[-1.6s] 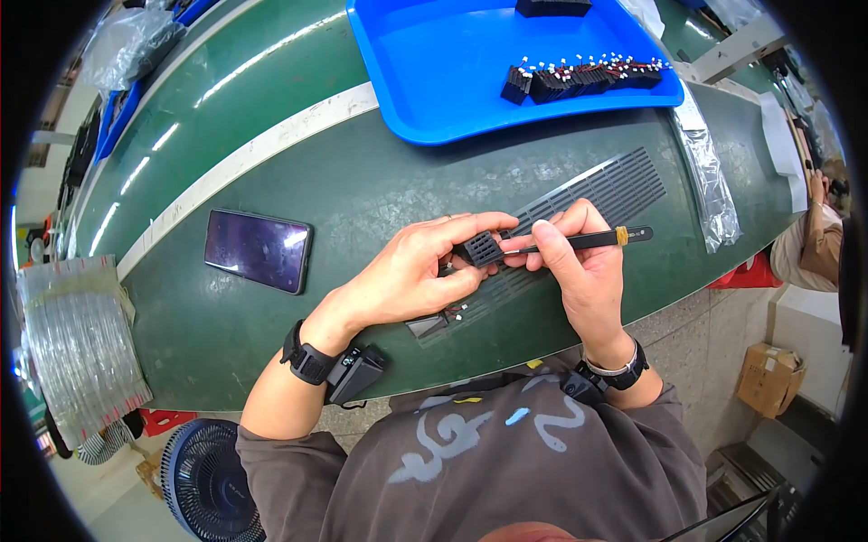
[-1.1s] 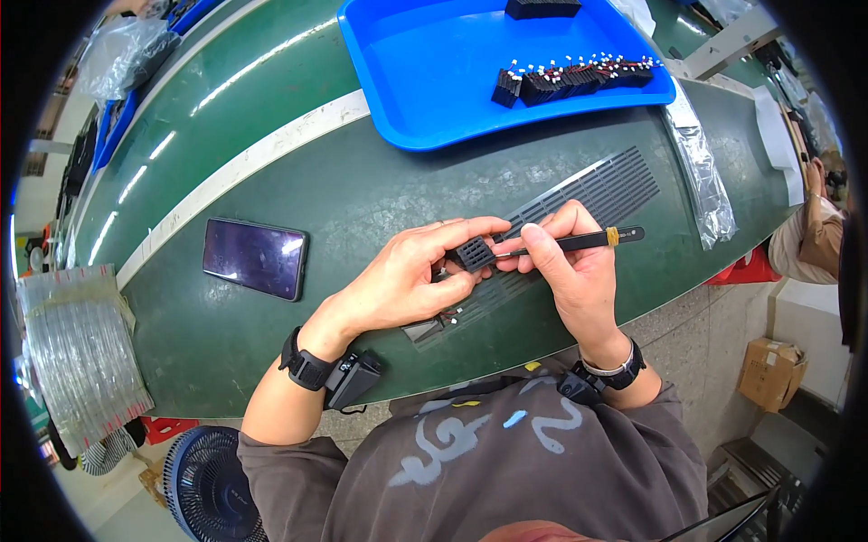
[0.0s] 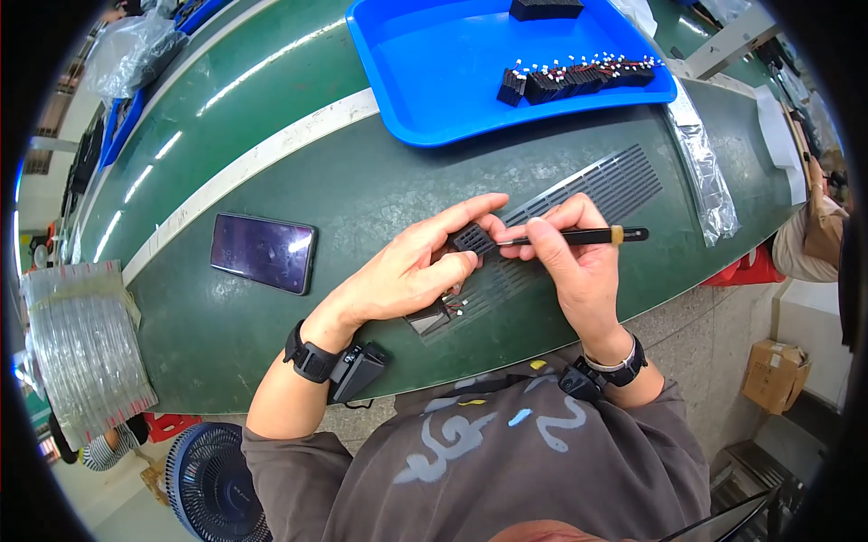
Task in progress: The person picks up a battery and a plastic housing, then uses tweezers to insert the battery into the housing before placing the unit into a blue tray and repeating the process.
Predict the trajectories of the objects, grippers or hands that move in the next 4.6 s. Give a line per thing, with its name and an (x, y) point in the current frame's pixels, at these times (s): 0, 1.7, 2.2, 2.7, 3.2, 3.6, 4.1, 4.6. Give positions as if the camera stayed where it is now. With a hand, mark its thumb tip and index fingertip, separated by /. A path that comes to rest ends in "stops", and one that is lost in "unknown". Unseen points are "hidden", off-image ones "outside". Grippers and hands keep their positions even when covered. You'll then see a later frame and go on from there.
black tweezers with yellow band: (580, 237) (437, 271) (429, 269) (468, 319) (597, 240) (590, 221) (574, 217) (583, 241)
stack of black wired battery housings: (472, 241) (375, 149) (381, 145) (380, 147) (448, 193) (459, 222) (461, 219) (470, 230)
black wired battery housing: hidden (397, 285) (399, 278) (423, 324) (439, 314) stops
left hand: (468, 264)/(498, 202) (403, 143)/(398, 129) (409, 144)/(402, 129) (409, 147)/(402, 128) (475, 209)/(481, 180) (480, 237)/(493, 200) (476, 238)/(490, 199) (476, 248)/(493, 210)
right hand: (542, 219)/(550, 232) (430, 289)/(436, 280) (422, 280)/(420, 263) (464, 329)/(462, 324) (622, 210)/(561, 230) (544, 210)/(554, 218) (529, 212)/(549, 219) (550, 227)/(561, 241)

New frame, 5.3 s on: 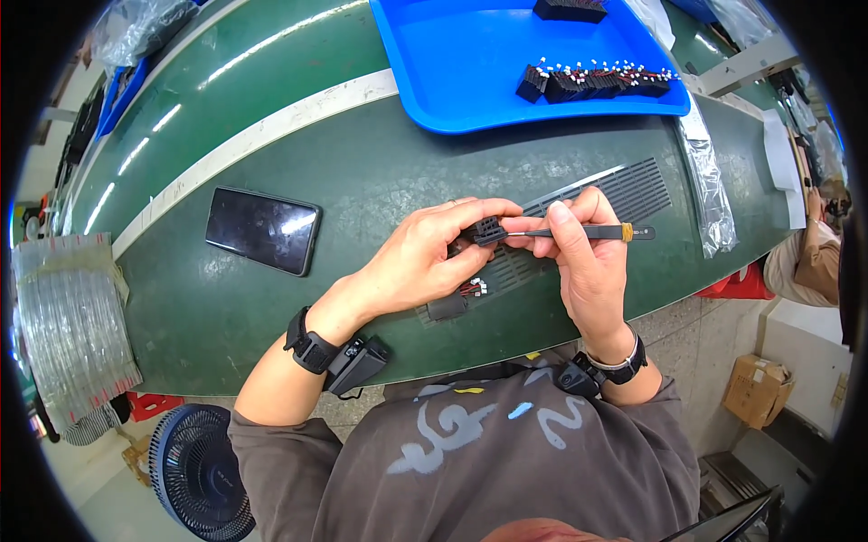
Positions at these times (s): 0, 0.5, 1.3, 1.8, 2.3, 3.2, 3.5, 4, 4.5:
black tweezers with yellow band: (586, 232) (584, 233) (587, 234) (586, 232) (586, 230) (586, 231) (583, 231) (609, 234) (557, 240)
stack of black wired battery housings: (484, 232) (483, 231) (482, 232) (482, 233) (482, 231) (481, 233) (480, 235) (463, 199) (453, 201)
left hand: (483, 248)/(513, 208) (483, 248)/(511, 204) (481, 250)/(509, 205) (481, 251)/(509, 206) (482, 250)/(510, 206) (465, 258)/(508, 203) (470, 257)/(510, 205) (482, 208)/(500, 173) (480, 197)/(488, 181)
right hand: (561, 206)/(566, 229) (557, 207)/(565, 229) (552, 210)/(560, 229) (553, 205)/(564, 229) (552, 205)/(562, 226) (551, 204)/(561, 225) (550, 206)/(560, 227) (575, 203)/(562, 197) (514, 225)/(523, 207)

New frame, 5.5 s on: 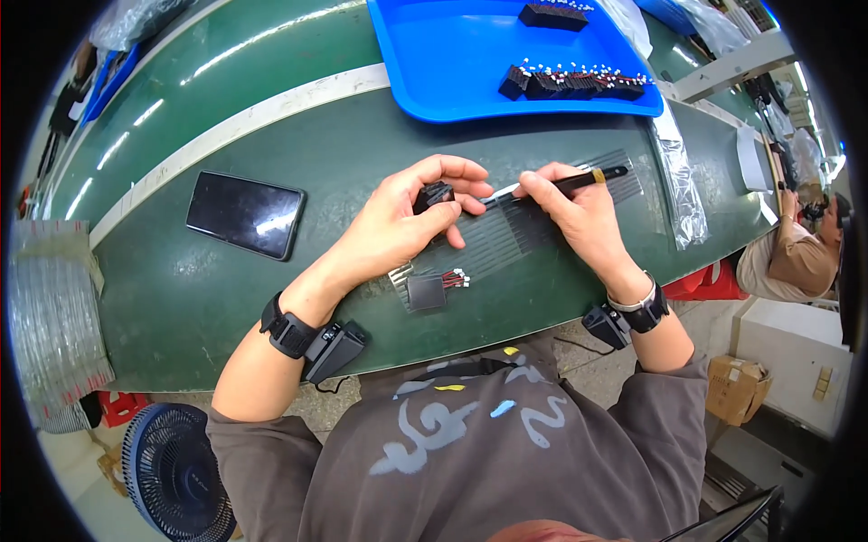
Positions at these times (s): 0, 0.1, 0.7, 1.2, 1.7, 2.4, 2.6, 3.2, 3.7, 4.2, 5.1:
black tweezers with yellow band: (564, 184) (558, 181) (543, 184) (544, 185) (562, 213) (566, 214) (572, 217) (558, 216) (554, 213) (547, 213) (545, 213)
stack of black wired battery housings: (434, 198) (437, 203) (434, 207) (435, 208) (436, 206) (444, 220) (451, 222) (455, 240) (450, 240) (447, 244) (445, 246)
left hand: (464, 207)/(481, 172) (461, 214)/(482, 177) (452, 219)/(480, 176) (452, 219)/(478, 176) (465, 218)/(480, 157) (452, 241)/(487, 159) (467, 252)/(492, 169) (459, 252)/(495, 176) (450, 259)/(492, 177) (455, 258)/(493, 185) (448, 259)/(491, 187)
right hand: (525, 183)/(528, 194) (516, 178)/(526, 192) (500, 178)/(520, 197) (501, 180)/(519, 197) (528, 189)/(536, 218) (542, 181)/(539, 212) (554, 185)/(550, 215) (532, 185)/(535, 216) (521, 187)/(526, 219) (515, 190)/(520, 220) (507, 193)/(513, 219)

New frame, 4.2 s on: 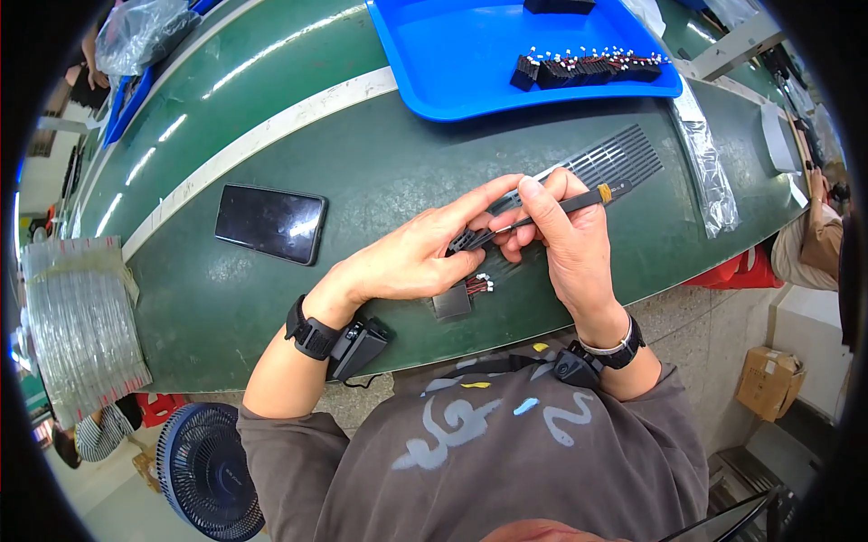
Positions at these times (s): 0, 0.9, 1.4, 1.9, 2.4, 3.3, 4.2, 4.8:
black tweezers with yellow band: (567, 206) (565, 206) (564, 206) (563, 207) (581, 203) (508, 303) (576, 165) (561, 167)
stack of black wired battery housings: (469, 241) (467, 244) (468, 245) (475, 244) (458, 217) (427, 169) (447, 183) (476, 245)
left hand: (477, 255)/(512, 179) (471, 256)/(510, 182) (472, 259)/(513, 180) (469, 268)/(510, 188) (485, 226)/(504, 174) (452, 168)/(468, 118) (472, 169)/(486, 148) (489, 259)/(514, 243)
right hand: (531, 184)/(540, 215) (523, 187)/(533, 213) (522, 188)/(531, 215) (521, 188)/(533, 216) (541, 185)/(537, 204) (476, 297)/(472, 291) (544, 173)/(554, 181) (517, 175)/(543, 181)

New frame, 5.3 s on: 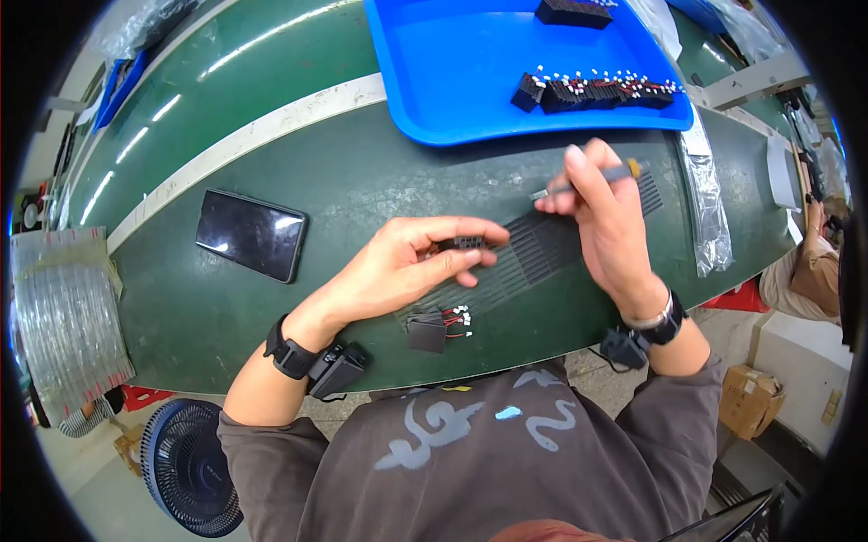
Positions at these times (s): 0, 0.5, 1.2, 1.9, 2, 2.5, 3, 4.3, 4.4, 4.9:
black tweezers with yellow band: (594, 180) (566, 210) (564, 208) (562, 209) (562, 208) (559, 210) (557, 213) (530, 221) (531, 216) (580, 231)
stack of black wired battery housings: (464, 244) (457, 229) (458, 232) (457, 232) (456, 233) (455, 232) (456, 238) (438, 203) (442, 205) (427, 186)
black wired battery housing: hidden hidden hidden hidden hidden hidden hidden (463, 195) (466, 195) (509, 185)
left hand: (477, 261)/(503, 244) (471, 238)/(487, 220) (471, 241)/(485, 231) (469, 244)/(484, 230) (469, 244)/(484, 230) (467, 244)/(481, 228) (471, 252)/(476, 234) (458, 207)/(477, 175) (459, 208)/(478, 176) (444, 179)/(476, 159)
right hand: (555, 164)/(570, 193) (534, 189)/(546, 215) (529, 188)/(542, 214) (524, 189)/(534, 214) (524, 189)/(531, 212) (518, 191)/(529, 214) (512, 198)/(521, 218) (490, 210)/(489, 194) (484, 211)/(485, 192) (512, 221)/(524, 200)

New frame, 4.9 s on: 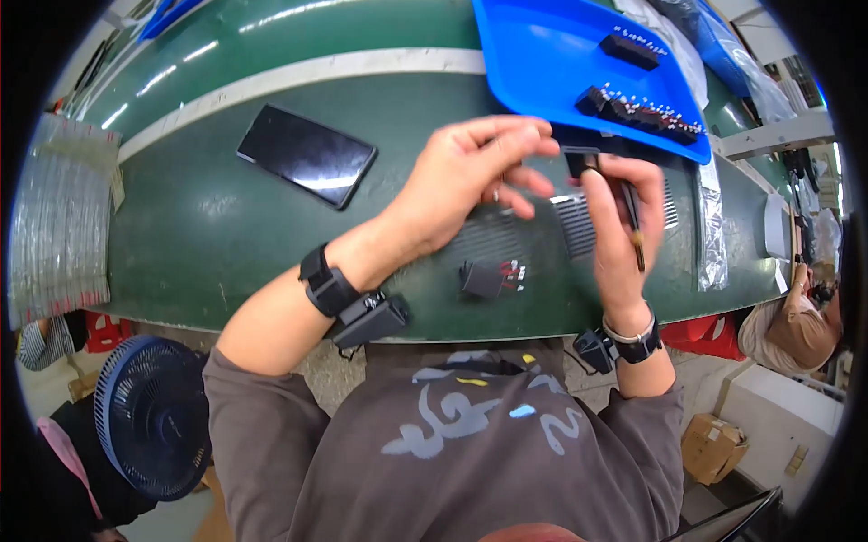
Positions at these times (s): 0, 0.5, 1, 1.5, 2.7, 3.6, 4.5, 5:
black tweezers with yellow band: (631, 210) (539, 315) (659, 253) (635, 252) (647, 233) stops
stack of black wired battery housings: (507, 151) (498, 131) (540, 161) (577, 210) (567, 227) stops
black wired battery housing: (582, 163) (480, 312) stops
left hand: (532, 144)/(550, 141) (516, 133)/(534, 119) (549, 170)/(563, 156) (584, 220)/(604, 209) (563, 232)/(592, 187) stops
right hand: (577, 193)/(590, 178) (504, 326)/(512, 305) (641, 247)/(636, 246) (604, 239)/(613, 253) (638, 206)/(637, 232) (634, 206)/(633, 228) stops

